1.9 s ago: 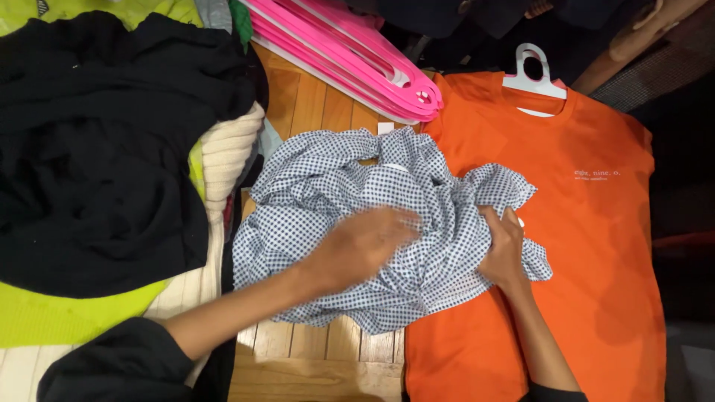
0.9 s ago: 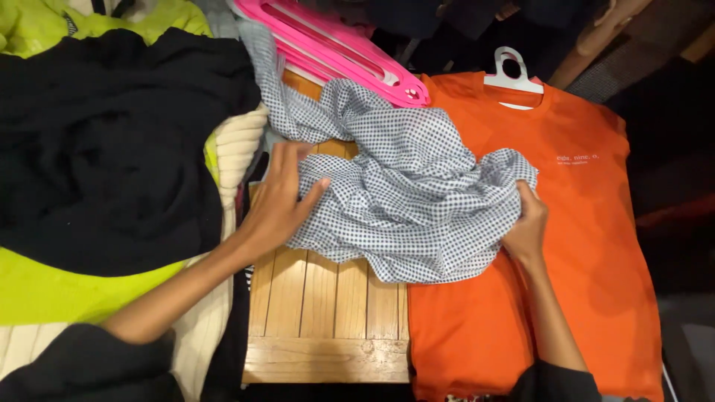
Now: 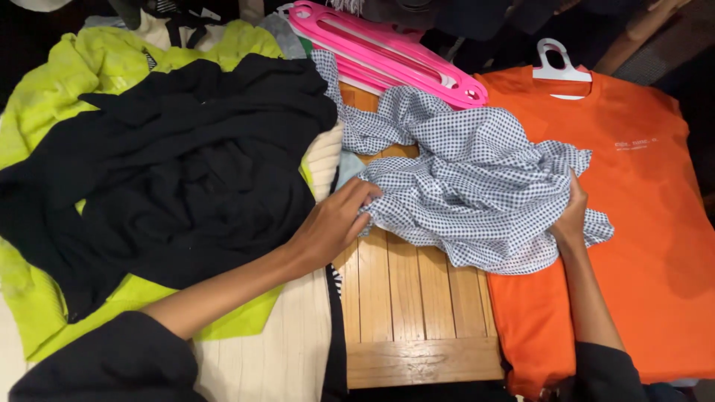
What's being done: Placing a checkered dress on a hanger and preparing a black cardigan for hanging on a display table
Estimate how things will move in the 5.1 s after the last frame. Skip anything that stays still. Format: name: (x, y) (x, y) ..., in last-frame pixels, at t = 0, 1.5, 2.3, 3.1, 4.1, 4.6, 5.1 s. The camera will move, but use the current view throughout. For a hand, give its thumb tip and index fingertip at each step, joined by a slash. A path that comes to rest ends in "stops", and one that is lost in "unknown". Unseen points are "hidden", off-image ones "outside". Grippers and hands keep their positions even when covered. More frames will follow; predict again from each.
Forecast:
blue and white checkered dress: (469, 190) (484, 184) (473, 194) (477, 194) (469, 203) stops
left hand: (364, 213)/(379, 201) (407, 247)/(418, 240) (449, 274)/(454, 270) (399, 206)/(398, 208) (372, 201)/(378, 218) (377, 217)/(378, 235) (389, 213)/(381, 204)
right hand: (543, 183)/(545, 164) (561, 172)/(564, 151) (557, 181)/(563, 180) (547, 187)/(556, 177) (538, 185)/(558, 176) stops

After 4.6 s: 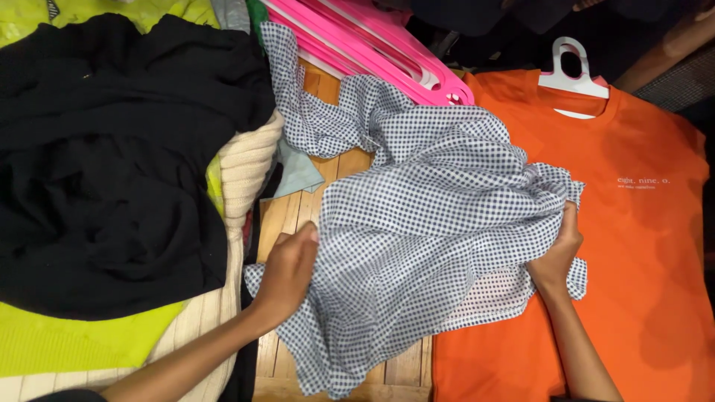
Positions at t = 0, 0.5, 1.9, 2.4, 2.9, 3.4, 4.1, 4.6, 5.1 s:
left hand: (315, 238)/(314, 259) (323, 240)/(315, 227) (342, 262)/(345, 267) (303, 223)/(300, 215) (328, 247)/(334, 248) (361, 311)/(368, 324) (312, 224)/(308, 210) (281, 219)/(273, 222) (327, 243)/(288, 198)

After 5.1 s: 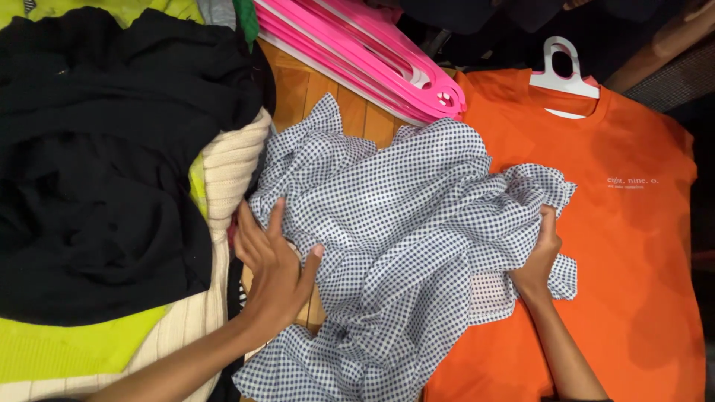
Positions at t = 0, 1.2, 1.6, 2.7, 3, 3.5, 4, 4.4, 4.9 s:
blue and white checkered dress: (408, 246) (408, 249) (409, 249) (408, 246) (405, 246) (411, 266) (411, 261) (406, 278) (405, 259)
white plastic hanger: hidden hidden (427, 163) hidden hidden hidden hidden (415, 186) (407, 202)
left hand: (317, 246)/(276, 200) (356, 314)/(355, 317) (361, 321)/(364, 313) (318, 250)/(315, 237) (315, 244)/(300, 241) (437, 203)/(475, 192) (465, 165)/(483, 157) (505, 225)/(516, 227) (497, 286)/(511, 285)
right hand: (510, 225)/(529, 216) (507, 226)/(523, 220) (503, 226)/(523, 218) (515, 223)/(532, 220) (507, 225)/(528, 221) (504, 226)/(521, 221) (499, 230)/(516, 224) (498, 227)/(520, 217) (494, 240)/(526, 235)

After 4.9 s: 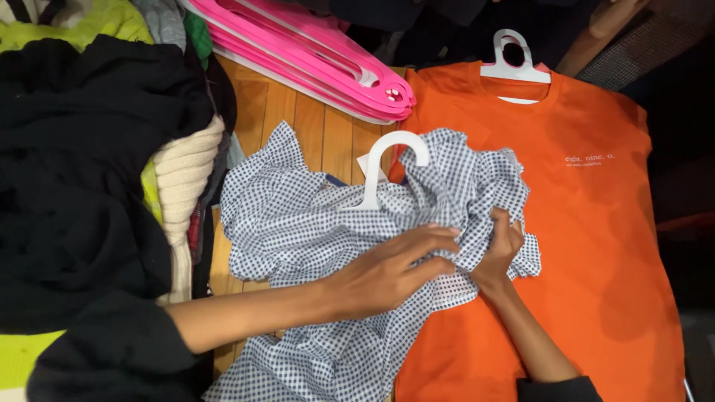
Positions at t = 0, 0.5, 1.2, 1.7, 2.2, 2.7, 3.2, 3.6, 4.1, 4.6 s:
blue and white checkered dress: (363, 251) (379, 259) (392, 252) (391, 263) (389, 259) (388, 263) (384, 261) (379, 267) (388, 267) (398, 248)
white plastic hanger: (370, 199) (370, 190) (400, 187) (388, 189) (388, 192) (391, 197) (373, 209) (365, 215) (362, 224) (338, 203)
left hand: (438, 265)/(452, 263) (374, 251)/(384, 240) (398, 327)/(412, 319) (349, 227)/(383, 224) (370, 268)/(368, 263) (347, 210)/(346, 195) (305, 221)/(299, 213) (305, 228)/(297, 221) (294, 233)/(279, 225) (282, 221)/(263, 209)
right hand: (455, 227)/(485, 220) (457, 217)/(472, 212) (518, 211)/(501, 224) (471, 210)/(497, 205) (474, 210)/(497, 206) (477, 211)/(499, 209) (470, 216)/(491, 212) (476, 213)/(489, 213) (507, 204)/(523, 209) (555, 200)/(552, 208)

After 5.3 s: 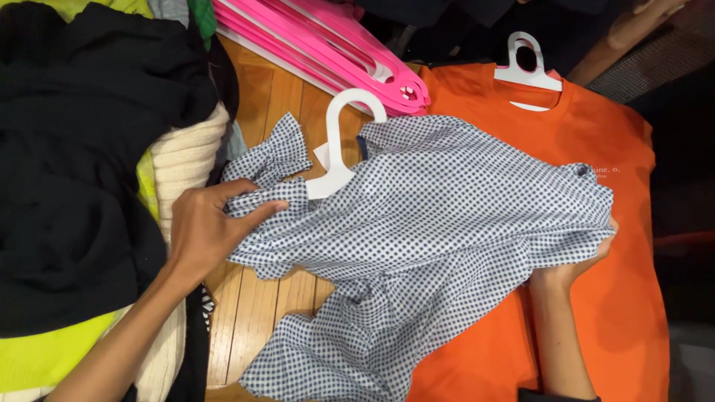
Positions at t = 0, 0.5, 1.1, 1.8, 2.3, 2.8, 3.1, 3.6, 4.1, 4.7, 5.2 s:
blue and white checkered dress: (413, 240) (414, 234) (402, 243) (402, 242) (402, 243) (404, 245) (404, 250) (405, 260) (406, 243) (404, 244) (398, 244)
white plastic hanger: (334, 183) (328, 160) (338, 182) (340, 186) (337, 180) (338, 169) (341, 172) (355, 212) (342, 186) (345, 188) (340, 165)
left hand: (275, 206)/(258, 201) (268, 195)/(246, 183) (276, 206)/(262, 203) (274, 213)/(264, 210) (269, 209)/(260, 210) (262, 202)/(251, 203) (265, 205)/(251, 208) (289, 226)/(277, 221) (281, 215)/(269, 201) (280, 209)/(268, 207) (267, 201)/(253, 202)
right hand: (572, 210)/(589, 213) (587, 209)/(620, 210) (487, 210)/(508, 196) (507, 206)/(502, 218) (506, 216)/(505, 224) (511, 251)/(513, 258) (530, 270)/(519, 270) (518, 213)/(517, 199) (547, 242)/(568, 220) (506, 224)/(512, 248) (512, 247)/(505, 268)

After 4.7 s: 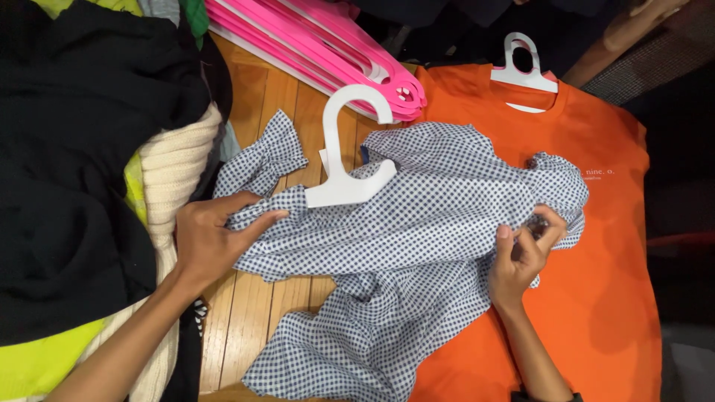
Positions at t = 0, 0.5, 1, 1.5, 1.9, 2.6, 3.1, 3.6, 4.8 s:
blue and white checkered dress: (402, 246) (396, 246) (400, 253) (398, 247) (395, 247) (410, 247) (399, 257) (393, 274) (402, 269)
white plastic hanger: (343, 190) (338, 166) (338, 153) (348, 146) (356, 158) (371, 175) (387, 191) (383, 227) (386, 214)
left hand: (277, 211)/(265, 209) (264, 202)/(249, 203) (258, 198)/(244, 198) (260, 191)/(248, 188) (250, 198)/(248, 189) (251, 204)/(250, 201) (246, 196)/(265, 208) (266, 207)/(283, 225) (262, 225)/(272, 222)
right hand: (504, 225)/(510, 250) (510, 248)/(503, 269) (483, 274)/(480, 295) (468, 264)/(477, 283) (528, 225)/(540, 219) (598, 119)/(594, 148) (486, 163)/(465, 155) (424, 209)/(405, 189) (432, 185)/(405, 174)

